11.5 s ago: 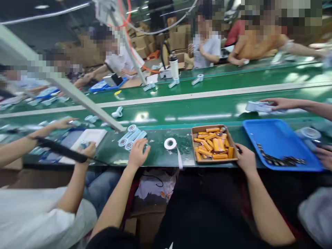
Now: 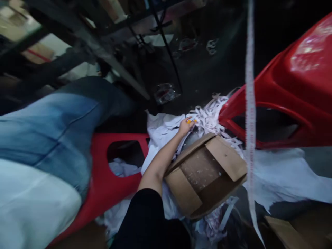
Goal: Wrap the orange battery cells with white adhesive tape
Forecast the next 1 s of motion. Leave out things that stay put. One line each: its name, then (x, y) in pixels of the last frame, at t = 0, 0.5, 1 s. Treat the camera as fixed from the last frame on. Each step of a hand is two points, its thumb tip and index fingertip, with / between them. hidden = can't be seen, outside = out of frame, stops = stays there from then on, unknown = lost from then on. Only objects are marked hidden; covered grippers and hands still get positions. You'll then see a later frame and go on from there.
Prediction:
handful of orange battery cells: (191, 122) (204, 156) (192, 166)
left hand: (193, 122)/(191, 117) (208, 158)/(207, 154) (231, 202)/(228, 206)

